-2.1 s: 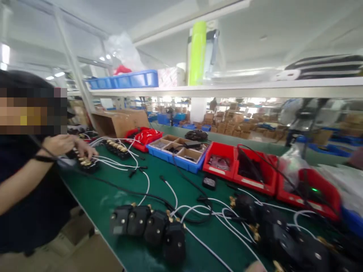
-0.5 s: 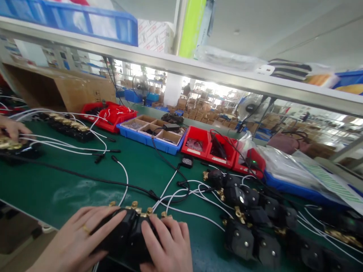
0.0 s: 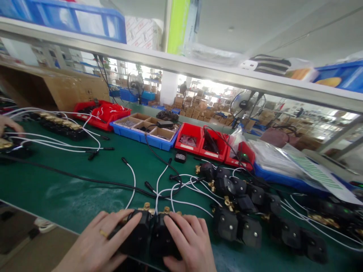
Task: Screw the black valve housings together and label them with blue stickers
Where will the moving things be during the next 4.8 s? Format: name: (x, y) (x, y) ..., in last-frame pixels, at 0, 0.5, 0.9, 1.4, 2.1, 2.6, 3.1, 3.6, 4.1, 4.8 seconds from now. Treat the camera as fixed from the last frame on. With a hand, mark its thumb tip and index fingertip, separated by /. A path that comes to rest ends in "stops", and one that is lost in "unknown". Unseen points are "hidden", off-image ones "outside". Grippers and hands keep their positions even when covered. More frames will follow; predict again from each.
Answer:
black valve housing with white lead: (118, 233) (148, 227) (169, 222) (154, 220) stops
black valve housing with white lead: (137, 233) (165, 224) (187, 217) (177, 222) stops
black valve housing with white lead: (161, 236) (187, 231) (204, 228) (200, 220) stops
thick black cable: (85, 180) (85, 180) (85, 180) (85, 180) (128, 180) (122, 176) (91, 174) (100, 169) (132, 187) (156, 176)
left hand: (117, 237)/(139, 220) (141, 221)/(171, 209) (174, 221)/(188, 201) (156, 192)/(163, 192) (169, 189)/(172, 186) (166, 187)/(165, 189) (159, 186)/(160, 187) (146, 164)/(145, 170) (124, 187)/(126, 192) (176, 173)/(176, 169)
right hand: (159, 247)/(164, 220) (187, 239)/(188, 214) (208, 233)/(205, 209) (192, 187)/(195, 191) (209, 178)/(216, 195) (171, 188)/(177, 189) (171, 182)/(175, 190) (198, 171)/(203, 184) (171, 179)/(174, 173) (196, 171)/(193, 159)

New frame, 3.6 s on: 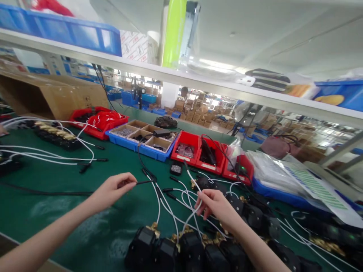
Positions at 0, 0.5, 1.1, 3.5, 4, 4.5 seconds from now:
black valve housing with white lead: (141, 248) (141, 248) (141, 248) hidden (177, 202) (184, 210)
black valve housing with white lead: (164, 255) (164, 255) (164, 255) hidden (187, 203) (194, 210)
black valve housing with white lead: (214, 258) hidden hidden (215, 261) (215, 260) (221, 264)
thick black cable: (85, 193) (122, 206) (165, 196) stops
left hand: (137, 183)/(136, 188) (113, 206)/(116, 212) (169, 190)/(170, 183) unknown
right hand: (192, 191)/(196, 206) (164, 197)/(168, 190) (191, 188)/(188, 175) (223, 268)/(227, 248) (225, 269)/(226, 245) outside/(234, 251)

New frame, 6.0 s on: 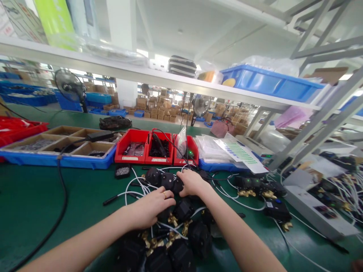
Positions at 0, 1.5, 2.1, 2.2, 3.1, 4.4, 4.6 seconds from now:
row of black valve housings: (172, 182) (169, 182) (182, 185) (183, 184) (188, 182) (179, 182) (179, 183)
left hand: (155, 218)/(176, 207) (159, 188)/(165, 173) (177, 192)/(183, 179) (177, 191)/(184, 177) (173, 207)/(186, 204) (208, 195)/(206, 185) (207, 193)/(204, 184)
right hand: (176, 188)/(178, 179) (174, 179)/(173, 170) (189, 194)/(188, 181) (189, 191)/(188, 179) (189, 223)/(185, 205) (209, 180)/(211, 178) (211, 184)/(213, 181)

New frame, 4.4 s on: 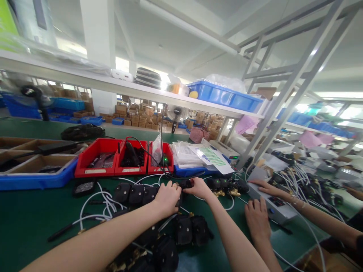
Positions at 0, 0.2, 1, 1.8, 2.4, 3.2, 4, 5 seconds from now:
row of black valve housings: (152, 193) (151, 194) (158, 198) stops
sheet of round blue stickers: hidden hidden (186, 150) (113, 225) outside (46, 250) (60, 237) (11, 254)
round blue sticker: hidden hidden hidden hidden (74, 229) (118, 189) (118, 191) hidden
left hand: (180, 203)/(179, 192) (179, 201)/(177, 191) (151, 166)/(152, 169) (107, 205)/(115, 207) (65, 234)/(74, 226) (72, 214)/(96, 194) (86, 212)/(112, 189) (53, 185)/(62, 191)
right hand: (183, 187)/(186, 185) (184, 191)/(187, 188) (178, 163)/(181, 164) (85, 258)/(87, 252) (84, 225)/(75, 234) (116, 188)/(121, 191) (118, 189)/(122, 192) (49, 208)/(51, 207)

